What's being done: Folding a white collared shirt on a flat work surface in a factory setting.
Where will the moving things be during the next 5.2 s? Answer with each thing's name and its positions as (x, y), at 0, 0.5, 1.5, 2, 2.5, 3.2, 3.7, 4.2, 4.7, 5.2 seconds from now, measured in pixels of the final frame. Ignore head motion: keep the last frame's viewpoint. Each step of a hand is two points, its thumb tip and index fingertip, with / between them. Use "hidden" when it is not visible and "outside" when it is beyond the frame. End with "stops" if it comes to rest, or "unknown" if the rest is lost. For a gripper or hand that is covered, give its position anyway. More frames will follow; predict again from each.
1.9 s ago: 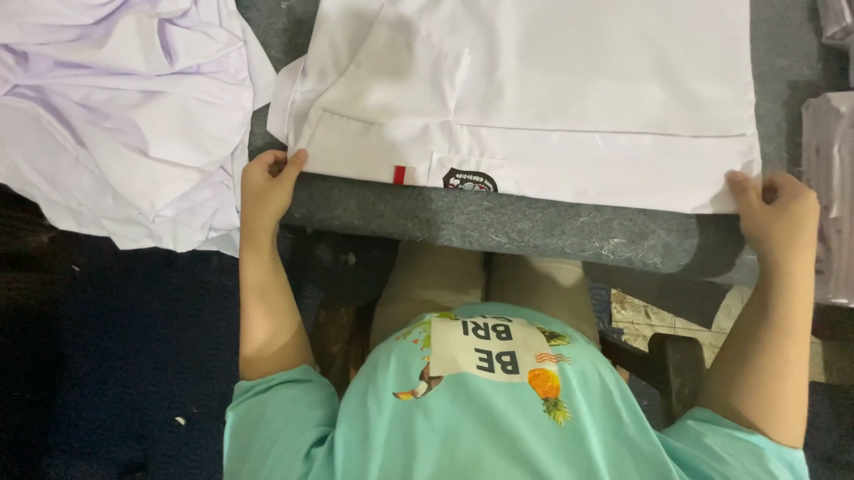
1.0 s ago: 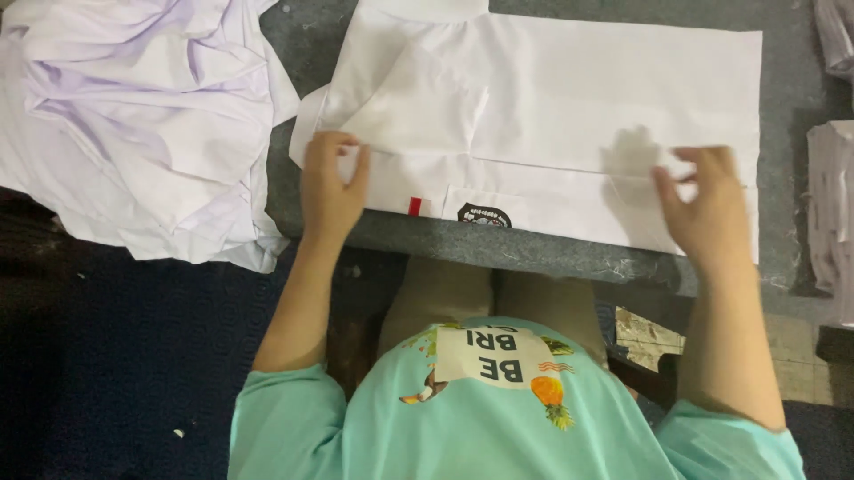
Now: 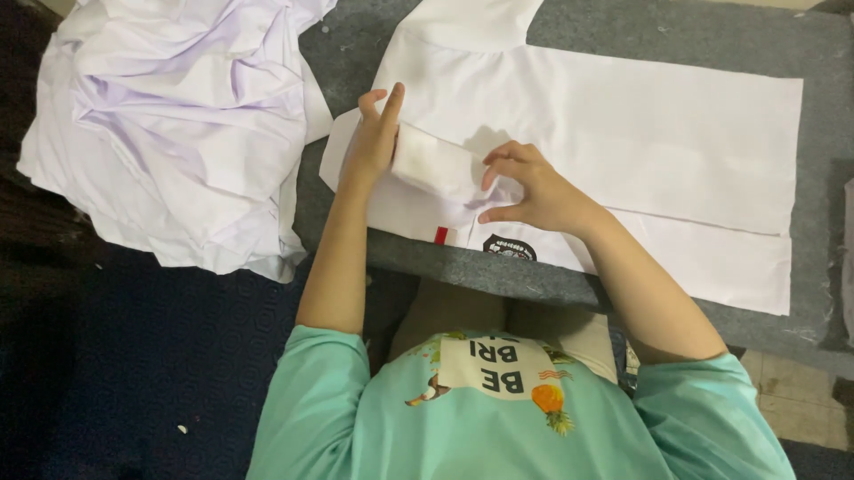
white collared shirt with black badge and red tag: (567, 163) (562, 161) (563, 165) (563, 165) (569, 168) (573, 167) (564, 172) (576, 165) (572, 191) (568, 194)
left hand: (399, 88)/(388, 96) (417, 163)/(421, 125) (441, 194)/(430, 151) (381, 202)/(353, 165) (344, 207)/(336, 217) (356, 93)/(335, 88) (446, 20)/outside (404, 5)/(405, 3) (396, 137)/(394, 134) (354, 166)/(374, 160)
right hand: (486, 211)/(488, 184) (485, 186)/(493, 170) (457, 225)/(465, 178) (682, 247)/(719, 216) (771, 283)/(786, 296) (811, 204)/(838, 195) (784, 90)/(809, 66) (821, 116)/(835, 112) (790, 210)/(798, 202) (805, 204)/(799, 200)

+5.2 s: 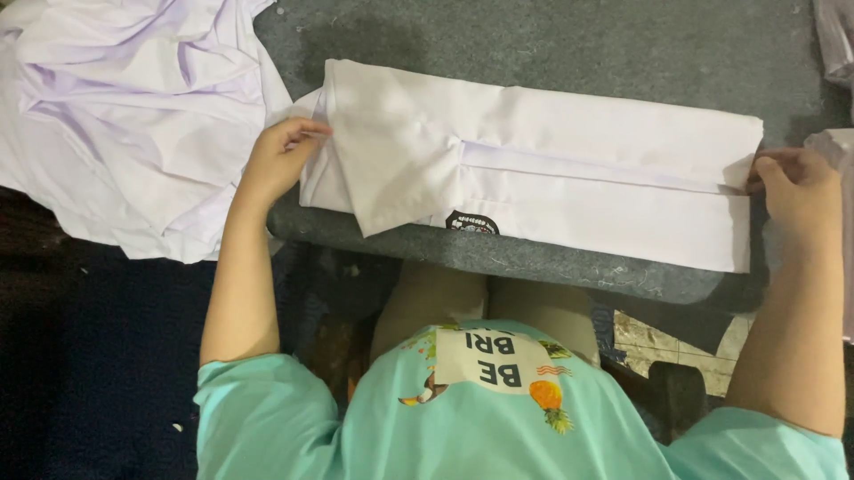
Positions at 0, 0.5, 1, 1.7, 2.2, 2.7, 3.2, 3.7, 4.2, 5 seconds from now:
left hand: (313, 147)/(333, 140) (356, 158)/(329, 127) (344, 156)/(310, 123) (332, 68)/(319, 45) (337, 69)/(324, 43) (343, 80)/(332, 45) (343, 90)/(332, 45) (346, 97)/(332, 45) (341, 57)/(324, 66) (409, 135)/(399, 111)
right hand: (766, 164)/(761, 160) (736, 161)/(771, 142) (741, 162)/(776, 142) (739, 117)/(757, 102) (740, 119)/(749, 107) (744, 124)/(747, 113) (749, 120)/(754, 110) (749, 115)/(755, 114) (759, 107)/(770, 124) (733, 171)/(734, 155)

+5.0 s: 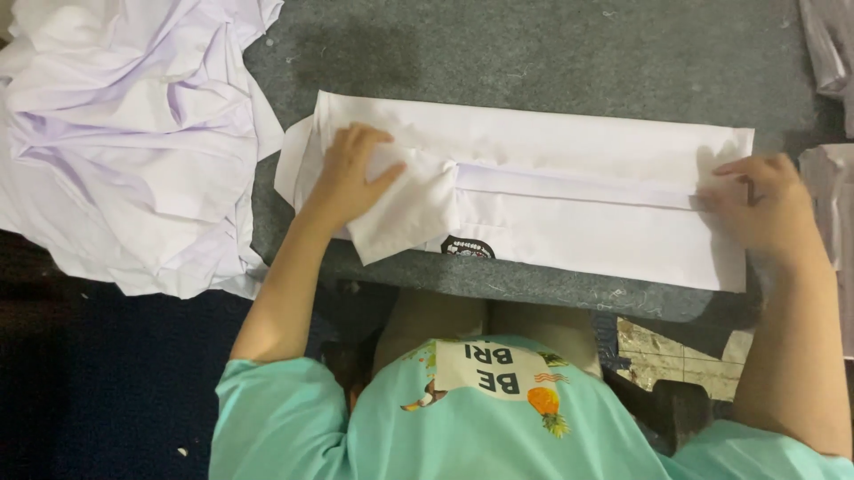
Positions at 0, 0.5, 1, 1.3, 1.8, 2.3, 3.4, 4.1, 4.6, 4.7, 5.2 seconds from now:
left hand: (395, 165)/(384, 142) (389, 253)/(403, 215) (419, 214)/(413, 171) (406, 277)/(415, 200) (425, 138)/(420, 102) (408, 138)/(386, 102) (383, 142)/(363, 122) (326, 93)/(296, 101) (314, 85)/(310, 93) (312, 90)/(304, 84) (352, 214)/(324, 194)
right hand: (722, 188)/(722, 172) (733, 198)/(721, 185) (727, 155)/(742, 127) (708, 156)/(751, 140) (429, 162)/(441, 119) (679, 154)/(718, 134) (641, 89)/(647, 90) (732, 131)/(757, 132) (742, 135)/(764, 130) (744, 147)/(769, 144) (729, 202)/(738, 214)

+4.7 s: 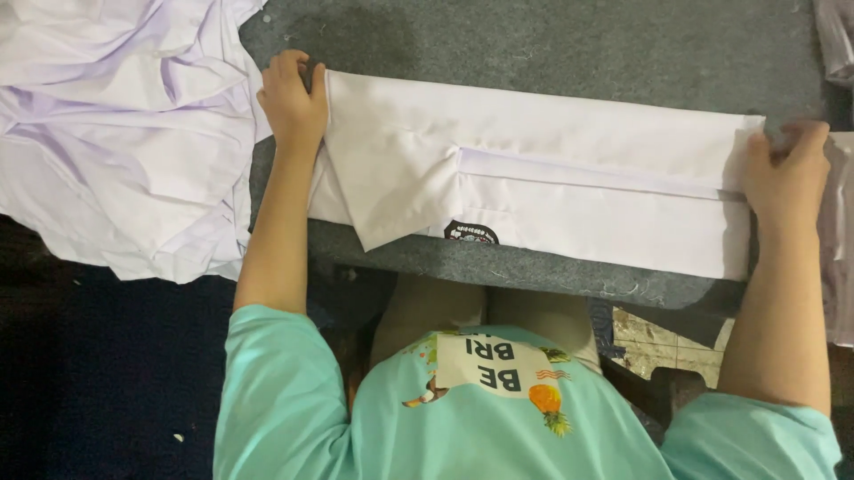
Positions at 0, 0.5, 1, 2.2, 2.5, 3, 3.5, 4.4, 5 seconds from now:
white collared shirt with black badge and red tag: (528, 172) (529, 178) (530, 174) (513, 168) (511, 167) (522, 171) stops
left hand: (319, 71)/(311, 64) (361, 200)/(332, 178) (365, 195)/(338, 160) (715, 194)/(730, 181) (725, 184)/(726, 183) (672, 228)/(678, 166) (559, 169)/(537, 125) (588, 198)/(579, 156) (360, 199)/(333, 190)
right hand: (759, 137)/(784, 134) (741, 192)/(749, 205) (755, 190)/(756, 197) (740, 203)/(742, 207) (740, 201)/(744, 203) (752, 184)/(775, 160) (723, 186)/(767, 167) (727, 150)/(794, 134) (620, 185)/(649, 154)

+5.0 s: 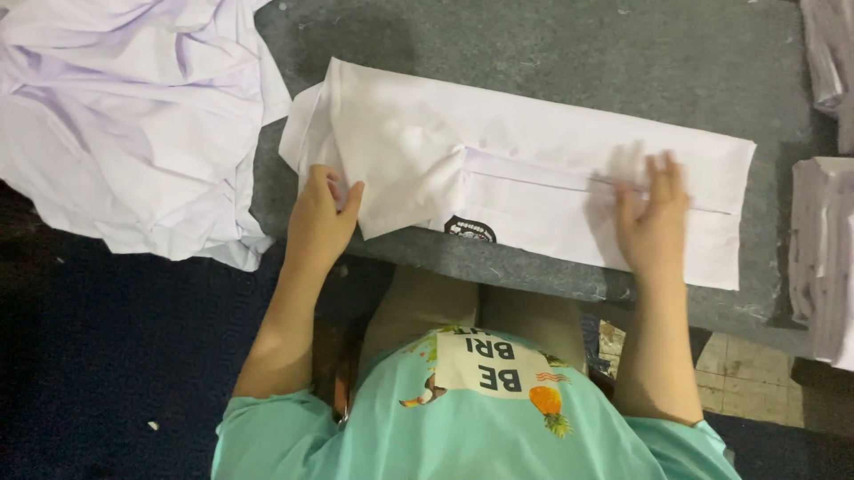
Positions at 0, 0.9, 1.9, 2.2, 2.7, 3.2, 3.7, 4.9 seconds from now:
left hand: (363, 187)/(337, 175) (445, 172)/(463, 150) (363, 238)/(385, 217) (368, 232)/(382, 213) (369, 224)/(386, 202) (371, 173)/(369, 170) (364, 118)/(358, 130) (385, 139)/(372, 105)
right hand: (617, 191)/(646, 163) (465, 217)/(456, 206) (432, 201)/(433, 199) (512, 107)/(499, 101) (481, 156)/(471, 133) (456, 194)/(451, 170) (457, 131)/(465, 142) (435, 155)/(461, 121)

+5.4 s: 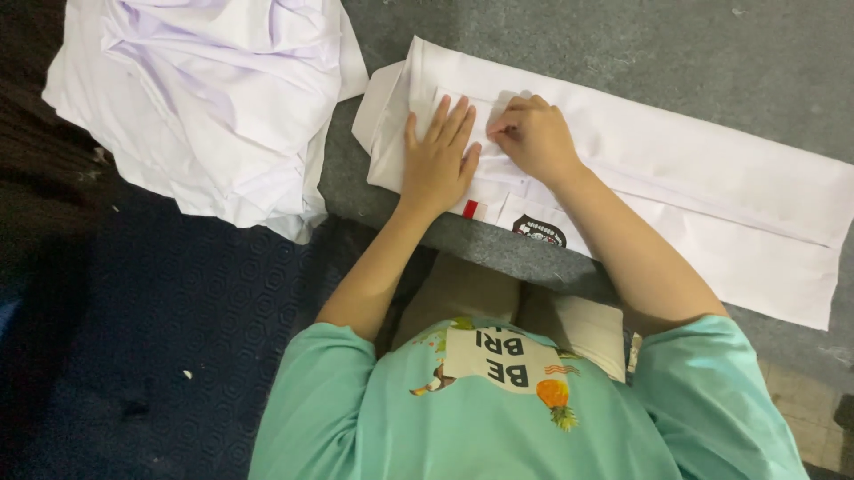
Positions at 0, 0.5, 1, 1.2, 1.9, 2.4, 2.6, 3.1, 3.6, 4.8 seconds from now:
white collared shirt with black badge and red tag: (607, 179) (607, 179) (607, 179) (607, 179) (608, 183) (604, 180) (603, 180) (607, 180) (619, 174) (691, 145)
left hand: (479, 146)/(475, 109) (485, 137)/(487, 110) (505, 139)/(505, 102) (508, 137)/(502, 99) (390, 129)/(367, 124) (399, 117)/(367, 86) (405, 121)/(373, 94) (384, 116)/(401, 98) (414, 75)/(432, 57) (643, 202)/(640, 201)
right hand: (495, 132)/(492, 133) (607, 62)/(594, 50) (602, 135)/(615, 105) (748, 161)/(780, 134) (805, 220)/(835, 238) (789, 235)/(829, 250) (814, 225)/(829, 255) (840, 229)/(833, 239) (833, 254)/(836, 257) (820, 244)/(827, 275)

